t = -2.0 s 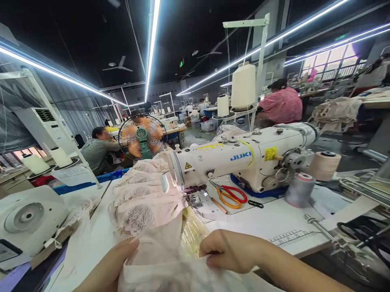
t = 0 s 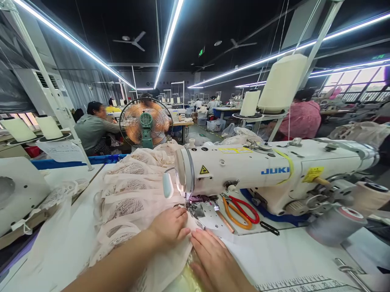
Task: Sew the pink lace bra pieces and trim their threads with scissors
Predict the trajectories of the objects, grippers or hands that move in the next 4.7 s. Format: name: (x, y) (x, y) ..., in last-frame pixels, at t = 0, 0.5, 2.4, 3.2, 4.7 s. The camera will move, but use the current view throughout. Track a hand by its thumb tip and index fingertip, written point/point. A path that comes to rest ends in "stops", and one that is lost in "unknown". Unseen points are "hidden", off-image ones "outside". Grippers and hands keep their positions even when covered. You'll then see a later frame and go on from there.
pink lace bra piece: (146, 255) (141, 242) (132, 223) stops
pink lace bra piece: hidden hidden hidden outside (135, 229)

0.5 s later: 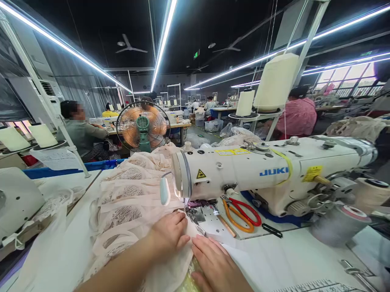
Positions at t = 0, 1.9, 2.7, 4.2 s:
pink lace bra piece: (140, 251) (130, 232) stops
pink lace bra piece: hidden hidden outside (133, 239)

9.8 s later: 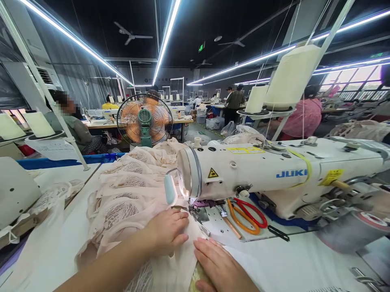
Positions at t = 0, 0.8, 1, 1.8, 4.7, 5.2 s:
pink lace bra piece: (143, 255) (137, 251) (127, 247) (127, 231) (136, 254) hidden
pink lace bra piece: hidden hidden hidden hidden outside (142, 252)
left hand: (187, 239)/(191, 224) (194, 279)/(195, 248) (180, 248)/(190, 237) (176, 239)/(193, 233) outside (122, 230)/(124, 235)
right hand: (199, 281)/(192, 255) (202, 260)/(192, 237) (197, 265)/(190, 238) (199, 267)/(190, 239) unknown

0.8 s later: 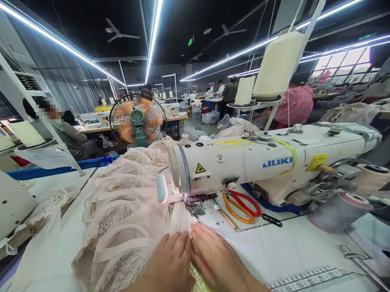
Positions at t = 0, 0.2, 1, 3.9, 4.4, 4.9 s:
pink lace bra piece: (134, 251) (124, 248) (123, 233) (133, 255) hidden hidden
pink lace bra piece: hidden hidden hidden outside (139, 252) (134, 252)
left hand: (191, 272)/(192, 243) (177, 244)/(186, 232) (173, 235)/(189, 228) outside (118, 233)/(119, 238) unknown

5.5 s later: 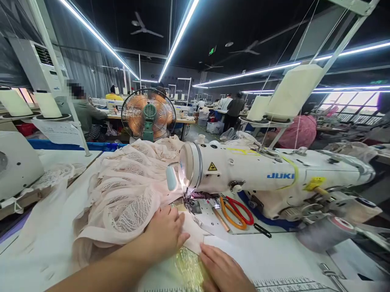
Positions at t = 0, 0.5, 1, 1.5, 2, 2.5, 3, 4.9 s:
pink lace bra piece: (131, 217) (127, 211) (128, 210) (129, 215) (129, 214) (128, 210) (123, 211) (140, 240)
left hand: (189, 234)/(184, 215) (187, 224)/(183, 212) (187, 225)/(185, 214) (187, 226)/(186, 215) (186, 225)/(187, 215) (184, 220)/(185, 213) (174, 233)/(185, 226) (111, 213)/(126, 202)
right hand: (210, 278)/(196, 255) (202, 261)/(193, 240) (184, 270)/(183, 248) (189, 267)/(186, 247) (189, 271)/(187, 248) (184, 266)/(185, 237) (187, 262)/(183, 234) outside

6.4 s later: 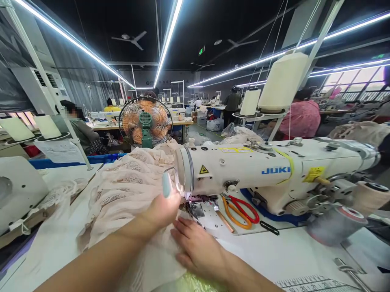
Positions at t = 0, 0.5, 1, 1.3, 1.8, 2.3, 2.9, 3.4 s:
pink lace bra piece: (146, 251) (146, 258) (145, 255) (143, 253) (144, 249) (143, 243) (126, 231) (126, 223)
left hand: (183, 214)/(182, 213) (185, 230)/(188, 217) (186, 231)/(189, 217) (185, 232)/(188, 218) (185, 229)/(188, 216) (184, 222)/(186, 216) (183, 236)/(190, 230) (183, 225)/(188, 223)
right hand: (177, 259)/(170, 232) (199, 264)/(189, 242) (201, 267)/(193, 246) (200, 266)/(193, 244) (202, 262)/(195, 244) (200, 263)/(192, 238) (186, 254)/(187, 228) (182, 250)/(184, 222)

